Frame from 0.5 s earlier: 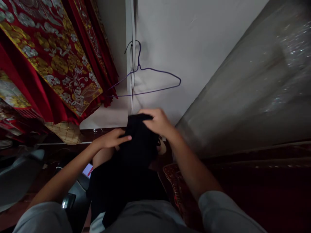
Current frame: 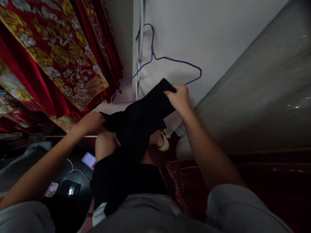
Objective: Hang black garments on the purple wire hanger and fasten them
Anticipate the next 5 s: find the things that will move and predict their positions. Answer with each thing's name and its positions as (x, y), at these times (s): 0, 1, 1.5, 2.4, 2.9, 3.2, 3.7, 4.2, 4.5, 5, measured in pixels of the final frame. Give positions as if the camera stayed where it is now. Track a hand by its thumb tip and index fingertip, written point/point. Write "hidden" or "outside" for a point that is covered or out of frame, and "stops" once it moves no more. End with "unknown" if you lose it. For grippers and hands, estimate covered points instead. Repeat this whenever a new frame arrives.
black garment: (136, 126) (134, 122) (150, 114) (156, 100) (125, 135) (139, 115) (138, 109) (144, 120) (137, 111) (137, 113)
purple wire hanger: (154, 66) (154, 66) (144, 60) (156, 29) (113, 100) (123, 49) (119, 52) (139, 63) (136, 64) (136, 64)
left hand: (105, 119)/(102, 124) (125, 74)/(126, 76) (121, 67)/(123, 71) (141, 60)/(142, 56) (111, 105)/(112, 103) (105, 90)/(101, 79) (119, 96)/(107, 96) (122, 120)/(120, 117) (126, 132)/(122, 129) (133, 142)/(131, 133)
right hand: (162, 92)/(164, 94) (159, 99)/(159, 98) unknown

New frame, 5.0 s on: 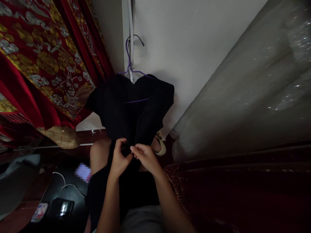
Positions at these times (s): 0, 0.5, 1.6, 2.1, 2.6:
black garment: (132, 120) (127, 119) (128, 126) (142, 122) (138, 142)
left hand: (130, 151)/(127, 142) (134, 143)/(133, 143) unknown
right hand: (130, 147)/(132, 154) (134, 103)/(136, 106) (134, 116)/(137, 121) (124, 124)/(127, 113) (133, 112)/(134, 114)

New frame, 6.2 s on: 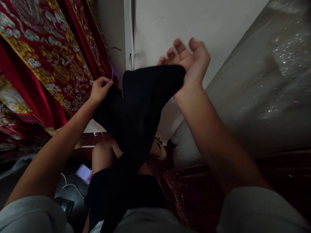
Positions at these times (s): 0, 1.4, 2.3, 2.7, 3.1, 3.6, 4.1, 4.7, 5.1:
black garment: (136, 113) (128, 130) (139, 122) (142, 127) (139, 127) (139, 123) (138, 125) (139, 130) (135, 127)
purple wire hanger: (112, 74) (137, 83) stops

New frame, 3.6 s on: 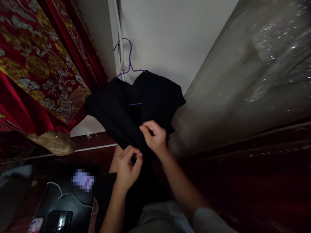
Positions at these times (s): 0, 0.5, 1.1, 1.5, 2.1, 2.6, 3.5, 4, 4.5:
black garment: (135, 120) (134, 122) (136, 127) (131, 125) (135, 143) (129, 136) (133, 130) (144, 119) (140, 118)
left hand: (141, 154)/(141, 160) (137, 128)/(140, 124) (116, 66)/(117, 72) (88, 109)/(90, 112) (125, 116)/(130, 111) (111, 122)/(109, 130) (104, 94)/(112, 88) (104, 89)/(103, 91) (102, 88)/(103, 89)
right hand: (141, 125)/(141, 129) (136, 81)/(138, 86) (128, 105)/(128, 107) (133, 125)/(135, 127) (126, 116)/(121, 119) (135, 96)/(135, 100) (162, 94)/(160, 94) unknown

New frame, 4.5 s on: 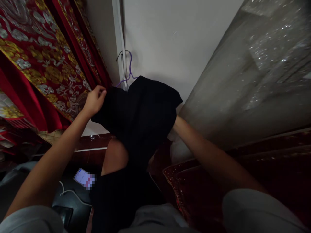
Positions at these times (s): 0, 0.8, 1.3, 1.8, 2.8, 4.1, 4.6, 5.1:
black garment: (141, 120) (131, 133) (131, 147) (127, 123) (143, 125) (139, 119) (142, 129) (139, 125)
purple wire hanger: (130, 78) (119, 95) (106, 103) (116, 93) (128, 82) (128, 89) stops
left hand: (106, 92)/(108, 92) (122, 102)/(125, 99) (95, 108)/(99, 102) (109, 105)/(111, 96) (141, 145)/(136, 131) (134, 153)/(141, 148) (148, 160)/(152, 161) (128, 89)/(124, 93)
right hand: (180, 100)/(164, 100) (138, 165)/(130, 145) (154, 107)/(154, 115) unknown

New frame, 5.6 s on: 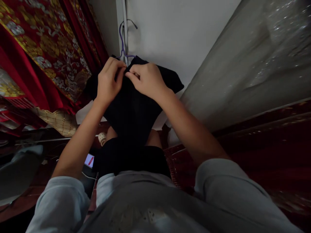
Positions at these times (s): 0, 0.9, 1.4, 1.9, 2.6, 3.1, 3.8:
black garment: (134, 110) (139, 102) (145, 98) (122, 114) (128, 118) (132, 112) (133, 106)
left hand: (126, 69)/(124, 69) (135, 103)/(135, 103) (108, 94)/(111, 90) (97, 97)/(98, 96) (118, 98)/(127, 101) (105, 122)/(103, 124) (102, 103)/(99, 106)
right hand: (123, 73)/(133, 77) (158, 28)/(158, 43) (186, 55)/(201, 56) (145, 97)/(149, 97) (125, 98)/(126, 97) (142, 77)/(145, 80) (150, 82)/(156, 84)

